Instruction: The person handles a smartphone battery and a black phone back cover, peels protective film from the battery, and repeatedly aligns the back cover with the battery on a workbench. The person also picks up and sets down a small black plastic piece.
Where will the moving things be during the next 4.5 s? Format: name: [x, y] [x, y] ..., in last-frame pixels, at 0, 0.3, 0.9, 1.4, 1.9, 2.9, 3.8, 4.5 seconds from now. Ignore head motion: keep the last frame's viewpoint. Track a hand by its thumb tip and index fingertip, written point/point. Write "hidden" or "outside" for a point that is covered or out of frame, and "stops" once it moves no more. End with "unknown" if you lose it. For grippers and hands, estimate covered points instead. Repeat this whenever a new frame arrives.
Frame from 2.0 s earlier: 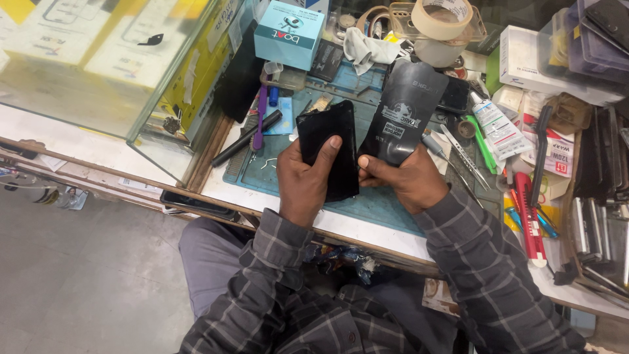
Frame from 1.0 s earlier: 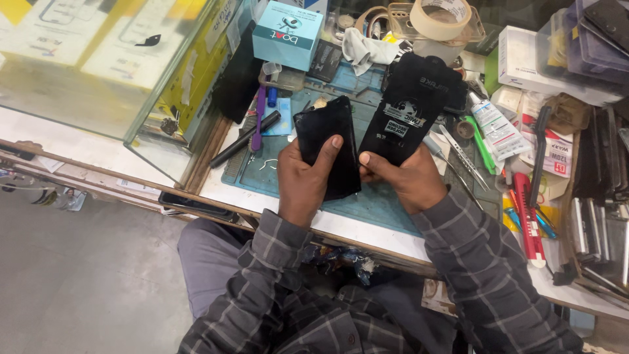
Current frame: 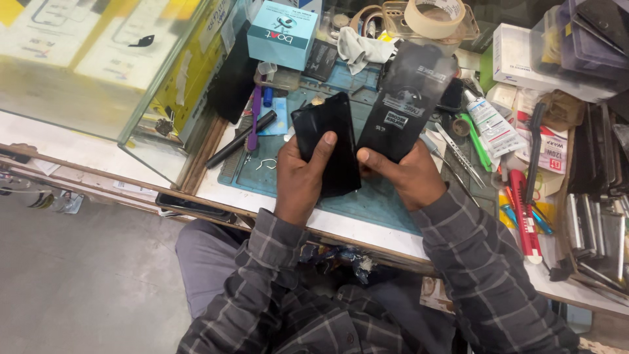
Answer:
phone display panel with copper-colored back: [328, 146] [360, 161] [354, 164] [363, 175] stops
black plastic sheet with white logo: [406, 102] [413, 146] [452, 115] [396, 106] [388, 111] [389, 113] [403, 114] [385, 114]
left hand: [332, 133]/[337, 131] [333, 170]/[363, 153] [333, 180]/[354, 158] [373, 220]/[362, 175] [386, 230]/[375, 186] [382, 223]/[374, 188] stops
right hand: [364, 152]/[365, 146] [390, 155]/[384, 143] [409, 132]/[411, 127] [388, 154]/[392, 153] [386, 157]/[391, 157] [386, 157]/[391, 158] [385, 162]/[390, 158] [381, 157]/[397, 158]

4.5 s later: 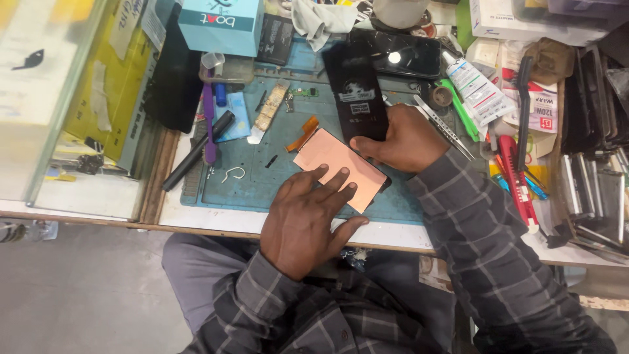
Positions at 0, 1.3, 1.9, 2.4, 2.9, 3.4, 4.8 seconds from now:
black plastic sheet with white logo: [356, 93] [347, 96] [367, 82] [383, 81] [377, 87] [349, 83] [368, 76]
left hand: [364, 222]/[350, 187] [362, 223]/[348, 187] [329, 156]/[297, 119] [326, 141]/[318, 133] [324, 147]/[318, 147] [326, 148]/[320, 153] [305, 147]/[317, 138]
right hand: [357, 144]/[375, 143] [354, 147]/[363, 138] [358, 142]/[361, 145] [360, 147]/[365, 138] [353, 148]/[358, 134] [347, 146]/[354, 140] [357, 147]/[354, 131]

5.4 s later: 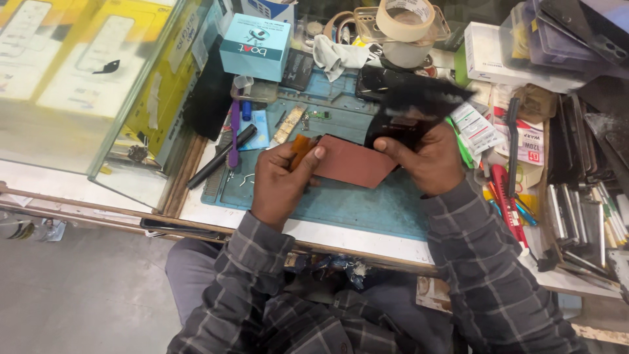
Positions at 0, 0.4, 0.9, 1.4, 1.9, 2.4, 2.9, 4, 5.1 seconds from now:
phone display panel with copper-colored back: [351, 162] [350, 161] [362, 170] [364, 171] [371, 173] [375, 171] [374, 173] [376, 174] [378, 176]
black plastic sheet with white logo: [415, 111] [459, 83] [451, 143] [444, 168] [465, 183] [458, 160] [458, 166] [464, 171] [467, 163]
left hand: [321, 150]/[324, 152] [323, 151]/[326, 146] [351, 164]/[352, 153] [356, 163]/[356, 161] [362, 169]/[363, 159] [366, 166]/[365, 166] [365, 166]/[365, 166] [365, 171]/[371, 158] [364, 170]/[371, 159]
right hand: [378, 145]/[380, 135] [390, 130]/[394, 121] [378, 156]/[385, 142] [381, 156]/[389, 145] [388, 167]/[389, 152] [393, 161]/[391, 147] [394, 161]/[390, 149] [392, 167]/[393, 153] [396, 163]/[394, 152]

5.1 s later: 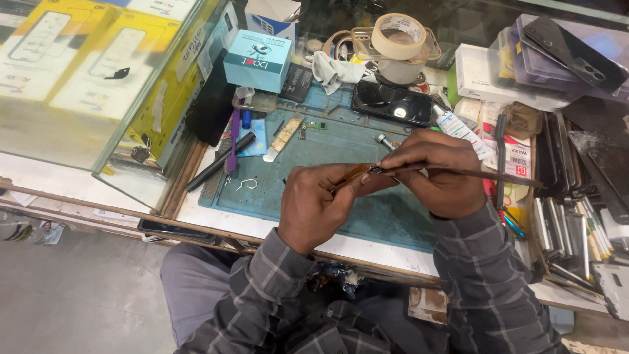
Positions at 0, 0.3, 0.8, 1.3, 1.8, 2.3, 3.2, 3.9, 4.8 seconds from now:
phone display panel with copper-colored back: [372, 183] [373, 182] [372, 181] [367, 180] [366, 181] [359, 183] [356, 182] [346, 186] [338, 189]
black plastic sheet with white logo: [455, 171] [455, 183] [462, 164] [461, 140] [441, 173] [432, 191] [434, 187] [422, 207] [397, 235]
left hand: [359, 177]/[366, 168] [360, 176]/[367, 167] [360, 178]/[365, 167] [357, 175]/[358, 167] [353, 176]/[358, 165] [347, 181]/[352, 170] [338, 178]/[343, 170] [324, 185]/[331, 175] [321, 191]/[329, 182]
right hand: [389, 171]/[387, 161] [387, 174]/[385, 159] [392, 173]/[390, 162] [392, 170]/[394, 157] [384, 174]/[384, 159] [382, 185]/[378, 169] [383, 183]/[379, 169] [375, 194]/[370, 182] [373, 201]/[362, 191]

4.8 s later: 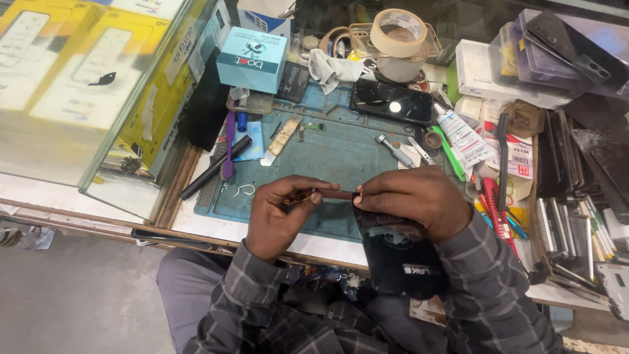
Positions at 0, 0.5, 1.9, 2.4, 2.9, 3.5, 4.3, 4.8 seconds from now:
phone display panel with copper-colored back: [336, 195] [338, 193] [340, 189] [342, 188] [345, 188] [337, 182] [341, 185] [343, 187]
black plastic sheet with white logo: [398, 246] [407, 216] [420, 171] [422, 162] [448, 162] [432, 136] [413, 155] [406, 151]
left hand: [319, 197]/[327, 187] [319, 194]/[329, 187] [316, 184]/[322, 175] [315, 183]/[320, 175] [312, 185]/[318, 175] [305, 170]/[310, 165] [314, 178]/[317, 172] [317, 182]/[320, 179]
right hand: [372, 209]/[362, 199] [367, 203]/[361, 187] [373, 191]/[375, 171] [384, 191]/[386, 165] [398, 183]/[397, 169] [393, 172]/[395, 156] [384, 179]/[386, 157] [380, 179]/[384, 160]

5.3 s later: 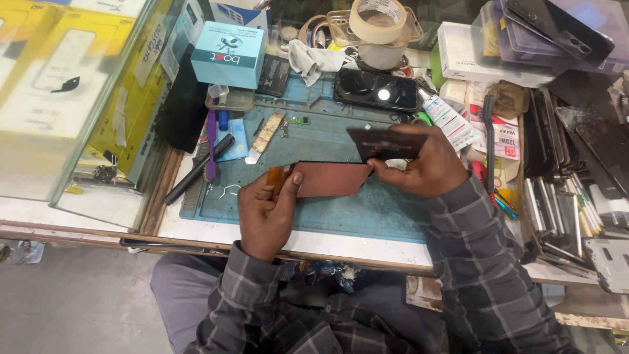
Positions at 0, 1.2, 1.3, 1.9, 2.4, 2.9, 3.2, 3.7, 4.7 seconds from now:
black plastic sheet with white logo: [386, 144] [363, 184] [380, 169] [385, 167] [407, 173] [407, 137] [384, 106] [364, 121] [382, 107]
left hand: [300, 176]/[302, 180] [303, 180]/[307, 174] [303, 181]/[306, 173] [304, 178]/[307, 175] [302, 178]/[306, 175] [298, 172]/[299, 171] [290, 163]/[288, 153] [284, 174]/[274, 149] [326, 194]/[314, 163]
right hand: [372, 166]/[373, 152] [363, 179]/[359, 163] [360, 175]/[357, 163] [362, 177]/[359, 164] [373, 181]/[366, 166] [373, 171]/[372, 154] [362, 156]/[365, 154] [353, 160]/[361, 156] [366, 152]/[367, 150]

